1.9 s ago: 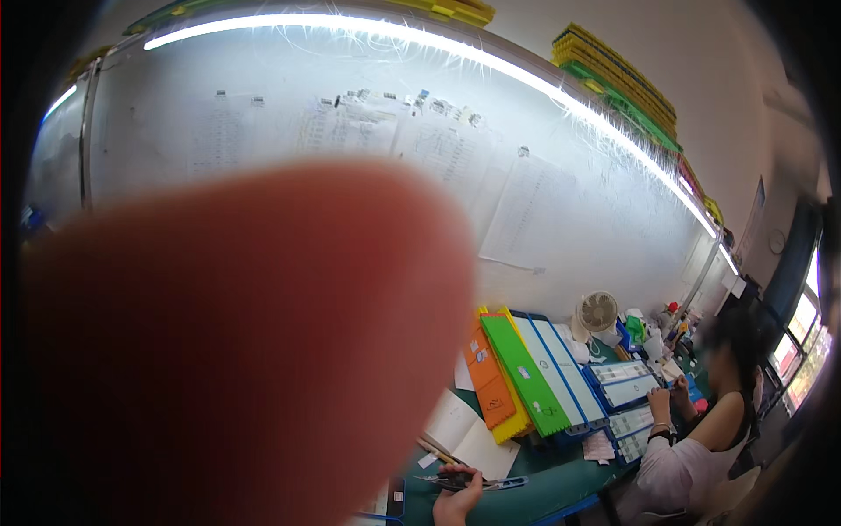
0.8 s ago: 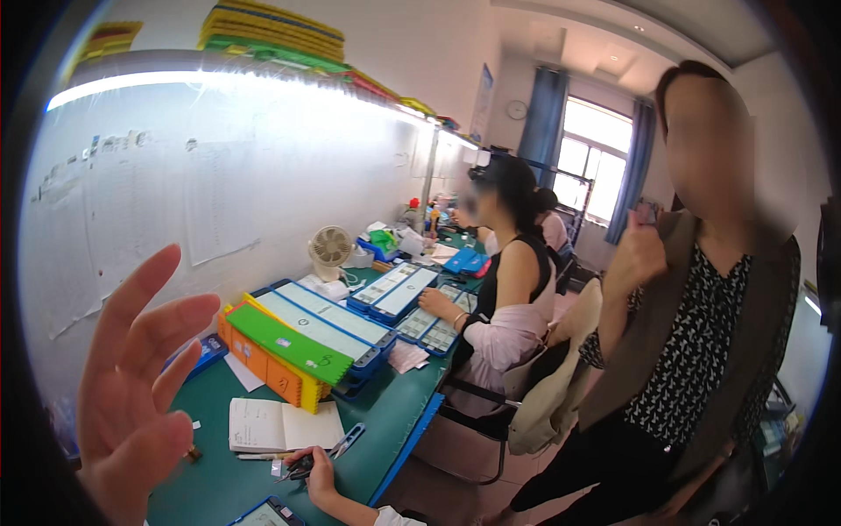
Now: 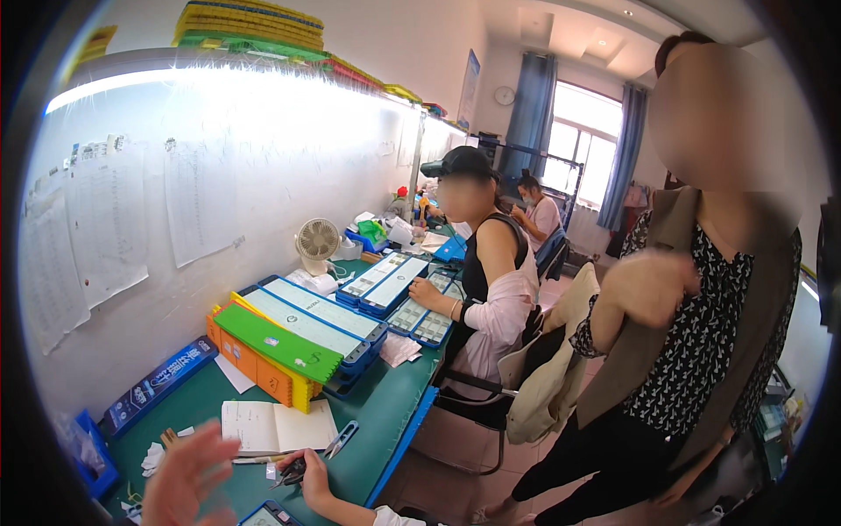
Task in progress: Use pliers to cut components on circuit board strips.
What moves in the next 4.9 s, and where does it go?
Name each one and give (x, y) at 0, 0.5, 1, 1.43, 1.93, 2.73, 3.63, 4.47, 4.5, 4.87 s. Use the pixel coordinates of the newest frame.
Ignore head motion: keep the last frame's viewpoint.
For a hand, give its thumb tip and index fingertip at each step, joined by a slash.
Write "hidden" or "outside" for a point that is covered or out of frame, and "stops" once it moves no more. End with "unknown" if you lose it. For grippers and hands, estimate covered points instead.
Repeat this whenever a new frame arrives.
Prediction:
left hand: outside/(206, 422) outside outside outside outside stops

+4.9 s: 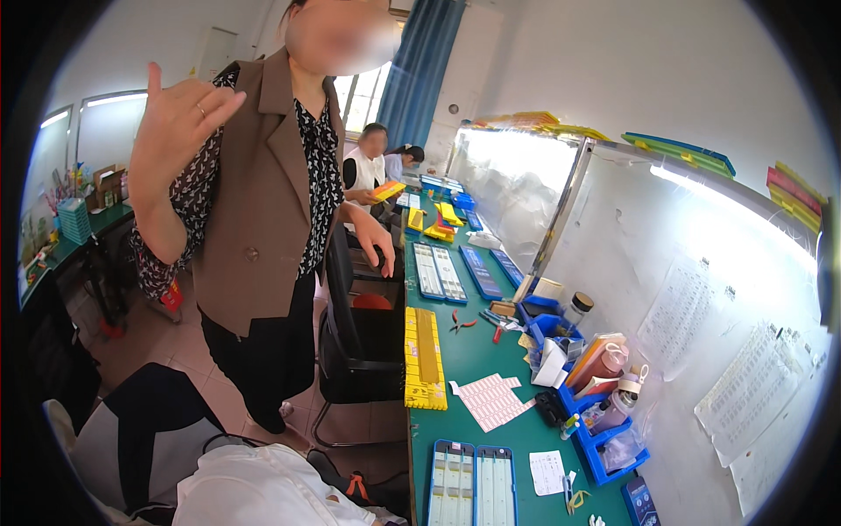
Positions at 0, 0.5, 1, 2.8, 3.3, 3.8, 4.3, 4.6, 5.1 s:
left hand: outside outside (517, 509)/(550, 492) outside outside outside (514, 489)/(494, 491) (512, 504)/(494, 503) (524, 494)/(478, 475)

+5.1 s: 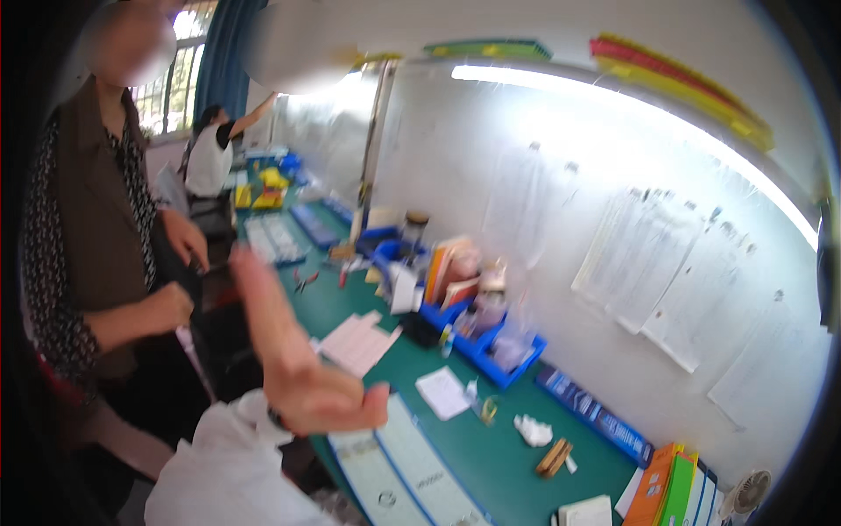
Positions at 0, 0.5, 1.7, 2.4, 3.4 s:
left hand: (352, 444)/(261, 437) (538, 269)/(522, 265) (466, 498)/(458, 492) (401, 469)/(407, 444) outside

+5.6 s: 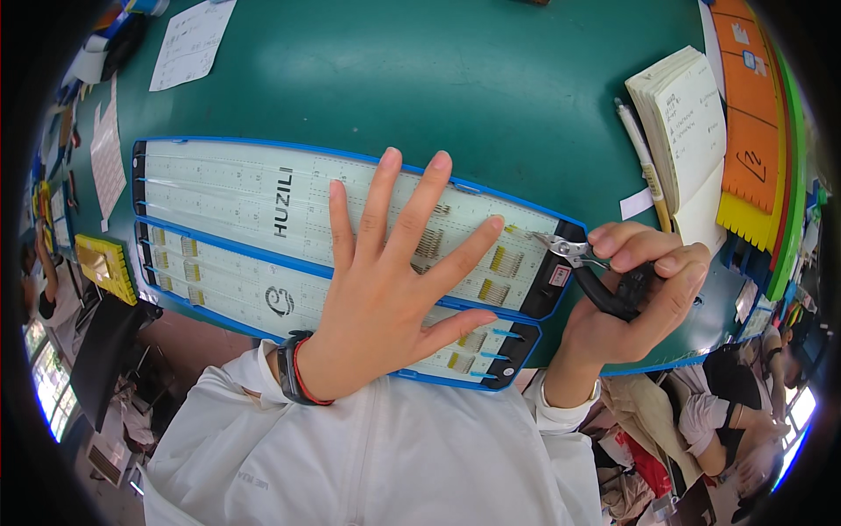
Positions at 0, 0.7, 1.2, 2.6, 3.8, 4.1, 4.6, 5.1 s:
black-handled cutting pliers: (599, 274) (596, 268) (595, 271) (623, 275) stops
right hand: (705, 273)/(664, 265) (702, 266)/(659, 259) (700, 268)/(656, 259) (679, 360)/(716, 343) (495, 498)/(494, 509) unknown

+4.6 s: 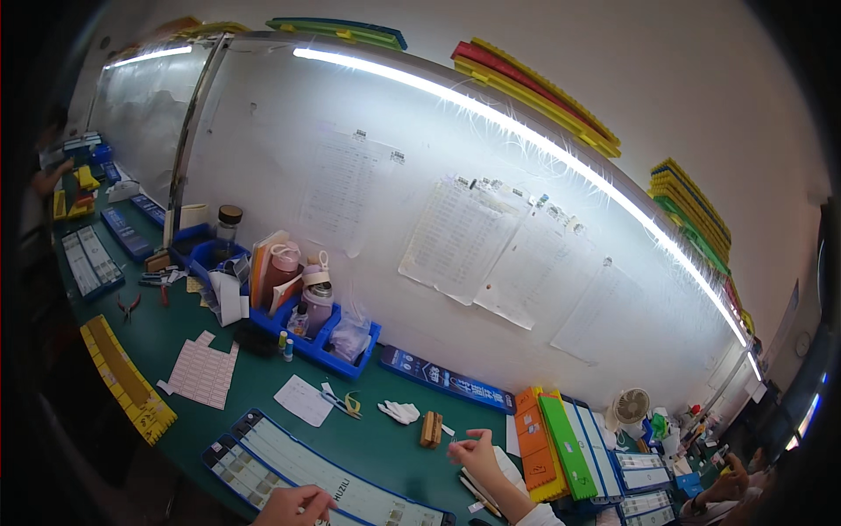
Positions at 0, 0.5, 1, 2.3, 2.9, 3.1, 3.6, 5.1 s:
black-handled cutting pliers: (480, 522) (480, 522) (480, 522) (480, 522) (480, 522) (480, 522) (480, 522) (441, 505)
small metal fishhook on thin line: hidden hidden hidden hidden (415, 477) (412, 500) (405, 506) (405, 506)
left hand: (323, 493)/(325, 510) (347, 502)/(354, 507) (258, 439)/(243, 416) (274, 453)/(265, 428) (284, 460)/(266, 427) (370, 506)/(358, 470) outside/(396, 504) outside/(397, 505)
right hand: (457, 443)/(466, 434) (361, 501)/(353, 490) (292, 434)/(294, 436) (368, 462)/(363, 447) (423, 478)/(421, 467) (420, 504)/(418, 489) outside/(478, 507) (458, 484)/(462, 491)

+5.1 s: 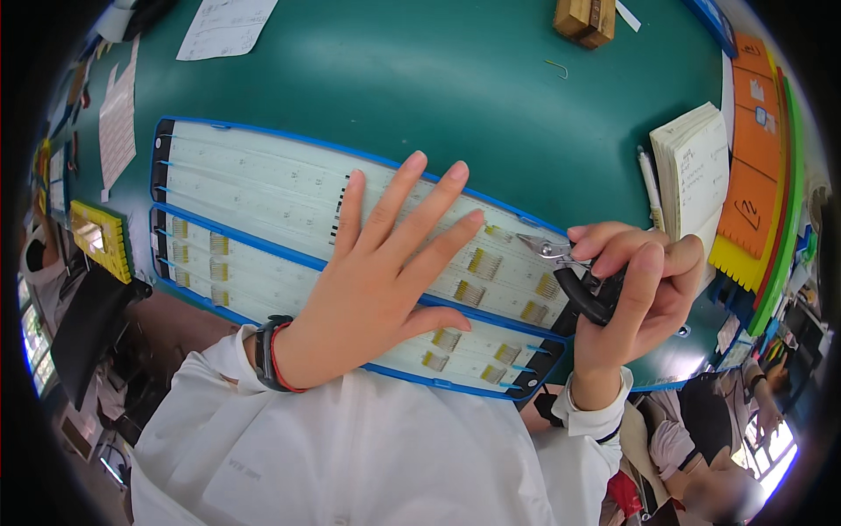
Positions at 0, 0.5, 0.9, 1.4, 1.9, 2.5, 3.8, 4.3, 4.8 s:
black-handled cutting pliers: (582, 274) (579, 274) (575, 273) (570, 275) hidden hidden (621, 321) stops
small metal fishhook on thin line: (559, 67) (559, 67) (559, 67) (559, 67) (564, 79) (586, 278) (555, 280) (554, 282) (559, 286)
left hand: (461, 333)/(480, 223) (461, 334)/(474, 228) (461, 332)/(470, 224) (457, 334)/(469, 224) (456, 323)/(474, 224) (480, 349)/(488, 261) (489, 347)/(526, 272) (490, 346)/(523, 272) unknown
right hand: (650, 247)/(649, 264) (642, 250)/(643, 268) (642, 248)/(644, 270) (631, 247)/(638, 267) (585, 84)/(595, 83) (602, 266)/(608, 271) (702, 327)/(661, 315) (694, 324)/(657, 317) (690, 322)/(658, 321)

